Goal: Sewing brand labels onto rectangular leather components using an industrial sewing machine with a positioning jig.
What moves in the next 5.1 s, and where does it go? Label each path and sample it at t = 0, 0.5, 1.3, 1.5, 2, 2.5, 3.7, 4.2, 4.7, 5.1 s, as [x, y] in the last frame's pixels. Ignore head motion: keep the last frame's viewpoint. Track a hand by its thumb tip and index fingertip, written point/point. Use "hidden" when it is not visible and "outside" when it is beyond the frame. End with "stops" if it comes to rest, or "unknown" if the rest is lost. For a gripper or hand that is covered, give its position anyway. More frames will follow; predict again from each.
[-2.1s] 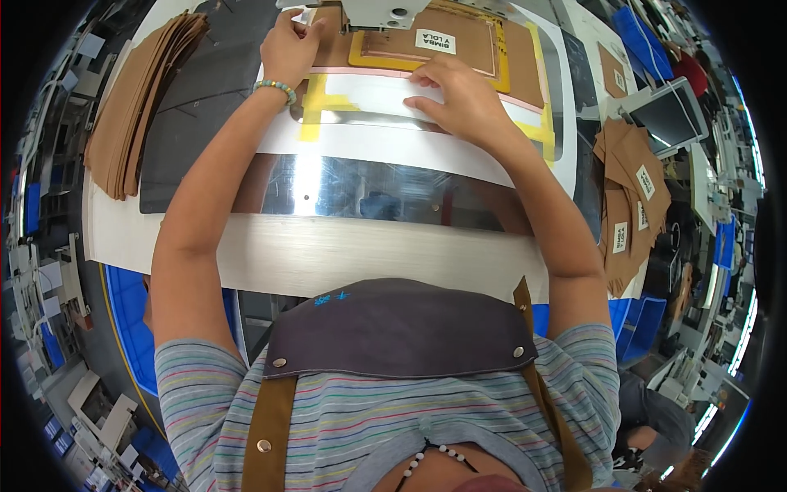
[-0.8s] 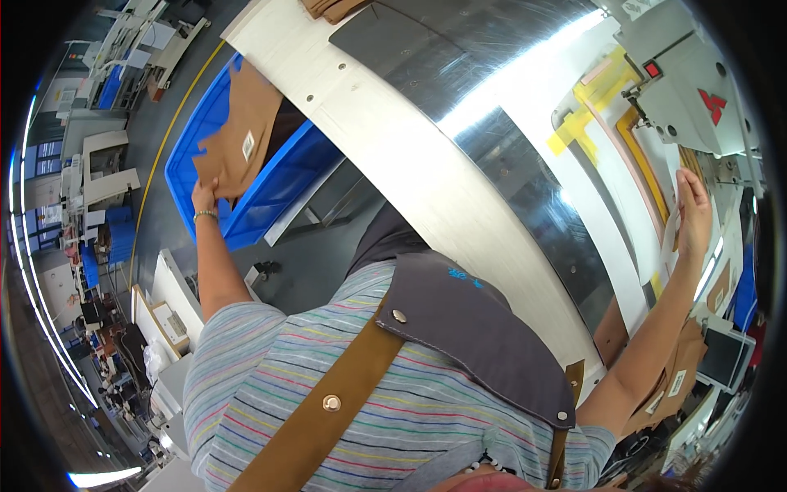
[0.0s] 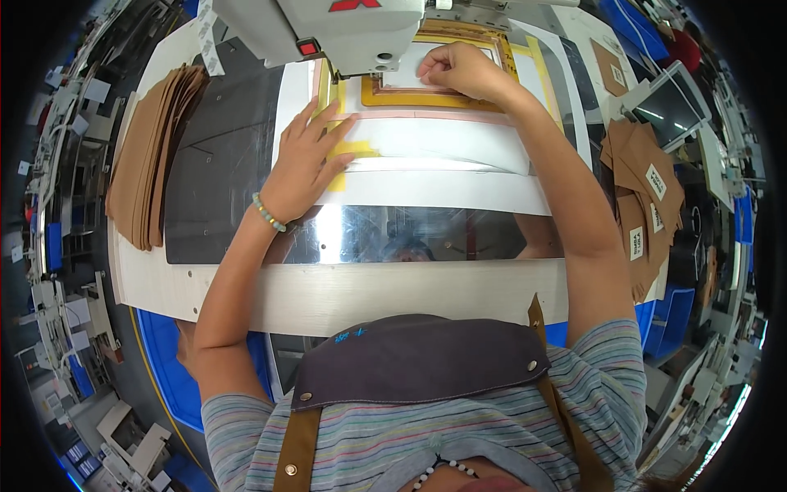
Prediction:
white backing sheet: [412, 68] [450, 64] [437, 68] [436, 67] [436, 69] [432, 77] [444, 68] stops
large brown panel: [138, 154] [138, 154] [138, 154] [138, 154] [138, 154] [138, 154] [229, 127] [254, 121] [269, 117] [263, 115]
left hand: [345, 157]/[349, 119] [382, 144]/[371, 103] [377, 143]/[368, 100] [377, 143]/[368, 100] [380, 142]/[369, 101] [330, 125]/[321, 87] [248, 167]/[258, 151] [203, 204]/[204, 187] [193, 192]/[190, 188] [179, 184]/[176, 185]
right hand: [426, 80]/[423, 80] [409, 85]/[406, 81] [496, 91]/[490, 86] [498, 91]/[496, 93] [470, 51]/[463, 52] [431, 71]/[411, 55] [367, 139]/[351, 120] [354, 131]/[344, 123] [382, 137]/[375, 132] [368, 144]/[362, 137]

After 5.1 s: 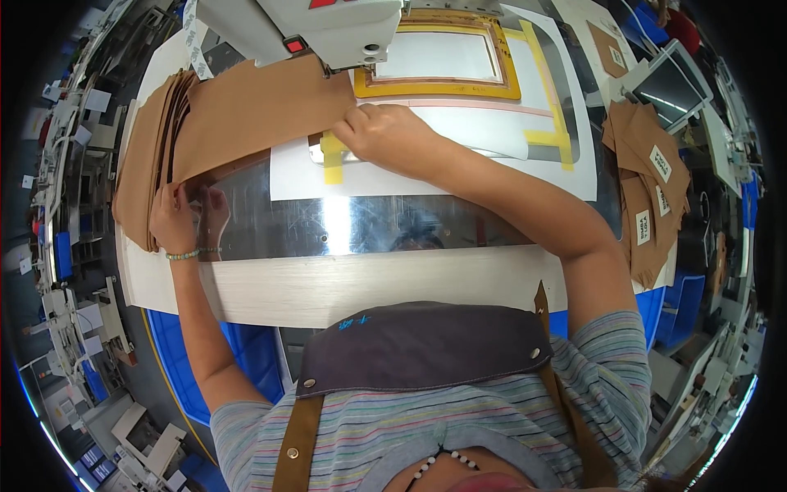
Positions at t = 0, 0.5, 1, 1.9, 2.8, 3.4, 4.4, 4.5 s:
large brown panel: [261, 113] [293, 101] [436, 58] [443, 64] stops
left hand: [183, 185]/[180, 187] [203, 169]/[205, 162] [320, 110]/[330, 99] [329, 130]/[335, 99] [330, 132]/[331, 102] [333, 130]/[332, 103] [320, 129]/[323, 106] [314, 129]/[320, 106]
right hand: [365, 135]/[358, 129] [406, 121]/[406, 119] [559, 116]/[559, 117] [548, 123]/[554, 100] [562, 133]/[549, 111] [568, 131]/[551, 108] [564, 133]/[550, 110] [568, 130]/[557, 110]

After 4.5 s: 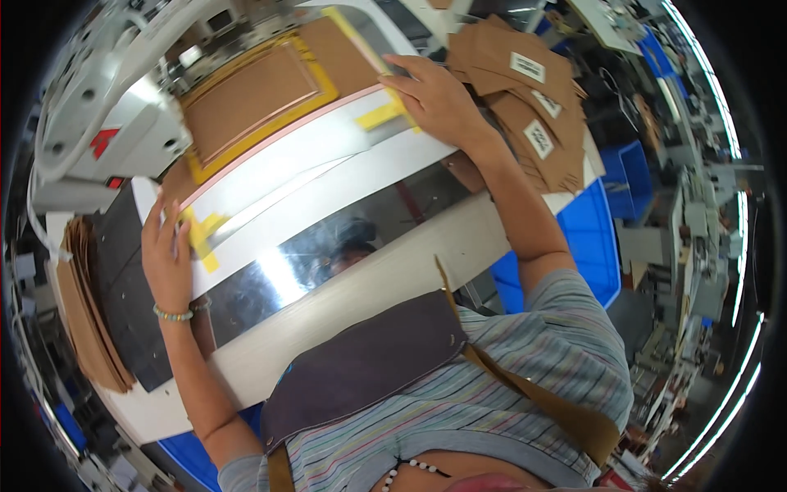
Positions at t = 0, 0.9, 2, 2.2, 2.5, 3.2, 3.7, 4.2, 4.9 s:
large brown panel: [252, 101] [266, 75] stops
small brown piece with brand label: [516, 61] [289, 47] [262, 98] [256, 99] [255, 96] [254, 91] [259, 93] [263, 128] [274, 155]
left hand: [182, 225]/[176, 201] [169, 187]/[165, 175] [186, 146]/[194, 129] [193, 144]/[196, 124] [193, 137]/[197, 117] [185, 149]/[191, 119] [182, 152]/[189, 129] [167, 165]/[168, 151] [184, 203]/[186, 186]
right hand: [409, 90]/[388, 77] [311, 37]/[302, 35] [240, 132]/[212, 144] [236, 139]/[209, 149] [236, 137]/[210, 150] [234, 133]/[210, 146] [231, 137]/[211, 145] [227, 135]/[211, 139] [277, 137]/[256, 135]

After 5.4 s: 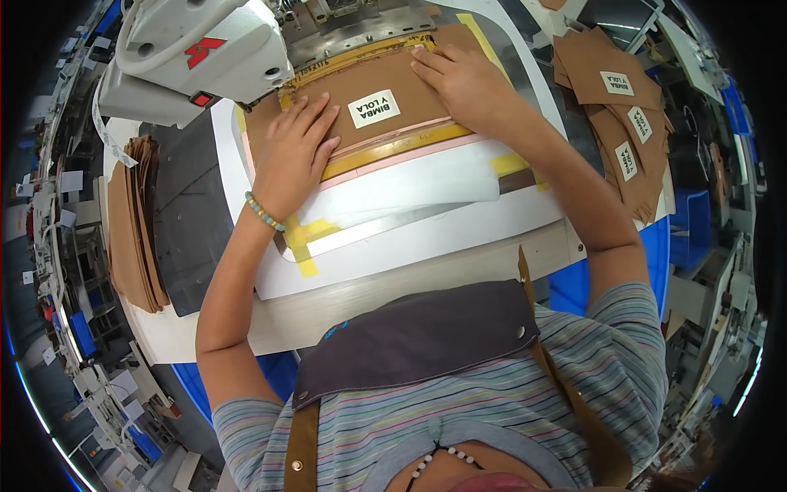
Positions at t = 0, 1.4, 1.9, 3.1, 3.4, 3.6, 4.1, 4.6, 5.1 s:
large brown panel: [375, 111] [375, 111] [370, 112] [317, 128] [299, 137] [288, 142] [265, 154] [258, 159] [256, 155]
small brown piece with brand label: [374, 109] [379, 111] [381, 109] [326, 119] [306, 128] [296, 132] [274, 141] stops
left hand: [332, 139]/[334, 109] [352, 142]/[353, 107] [354, 142]/[346, 104] [349, 139]/[340, 104] [335, 133]/[331, 104] [324, 131]/[320, 103] [291, 143]/[293, 113] [292, 182]/[301, 151] [305, 187]/[312, 151]
right hand: [441, 85]/[419, 67] [441, 82]/[419, 65] [446, 78]/[422, 61] [387, 91]/[364, 80] [365, 97]/[347, 89] [348, 101]/[333, 94] [371, 110]/[357, 103] [348, 157]/[317, 153] [341, 152]/[327, 139]

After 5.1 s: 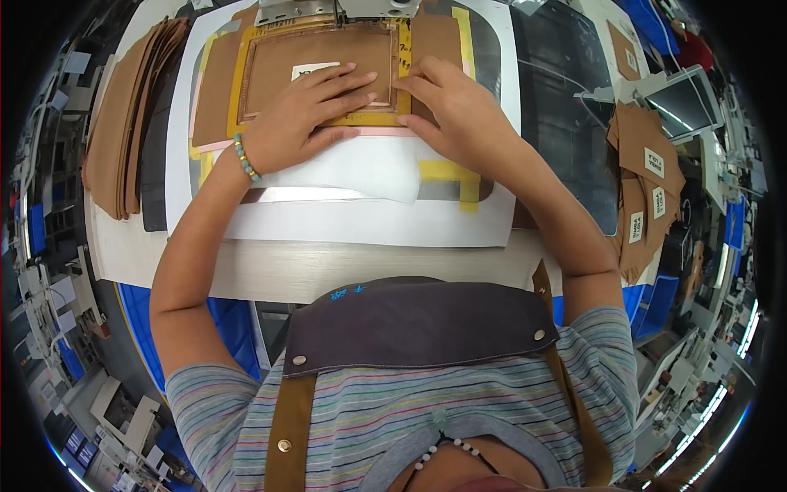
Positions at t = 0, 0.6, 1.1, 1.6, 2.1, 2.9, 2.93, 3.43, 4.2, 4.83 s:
large brown panel: [322, 74] [324, 59] [326, 36] [332, 27] [326, 28] [380, 25] [387, 25] [393, 37] [137, 263] [172, 319]
small brown piece with brand label: [317, 71] [320, 53] [322, 28] [320, 18] [317, 26] [365, 13] [372, 13] [381, 30] [147, 260] [187, 332]
white backing sheet: hidden hidden hidden hidden hidden hidden hidden [375, 98] [415, 100] [434, 96]
left hand: [348, 131]/[373, 98] [353, 106]/[373, 76] [359, 67]/[377, 45] [324, 42]/[345, 30] [227, 35]/[227, 19] [266, 31]/[267, 23] [266, 31]/[265, 24] [281, 31]/[277, 29] [127, 326]/[116, 319] [147, 329]/[138, 339]
right hand: [409, 111]/[400, 93] [419, 94]/[424, 96] [502, 153]/[510, 154] [657, 198]/[651, 197] [608, 130]/[611, 95] [355, 122]/[355, 115] [355, 122]/[354, 116] [381, 86]/[388, 71] [425, 96]/[427, 81] [438, 85]/[442, 79]

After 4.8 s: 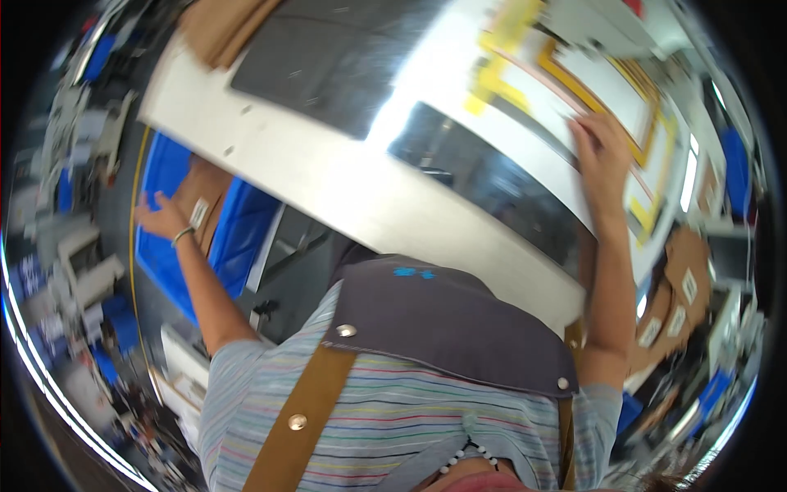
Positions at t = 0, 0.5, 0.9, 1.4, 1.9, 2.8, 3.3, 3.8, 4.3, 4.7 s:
white backing sheet: [566, 133] [559, 126] [566, 135] [646, 107] [602, 81] [603, 88] stops
left hand: [163, 188]/[148, 192] [524, 104]/[545, 91] [540, 128]/[557, 106] [513, 74]/[523, 57] [518, 95]/[528, 63] stops
right hand: [573, 126]/[578, 124] [566, 133]/[567, 123] [576, 132]/[575, 123] [642, 105]/[633, 93] [581, 81]/[579, 83] [635, 131]/[637, 133] [635, 139]/[638, 142] [640, 132]/[638, 124] [645, 134]/[638, 134] [632, 94]/[617, 82]

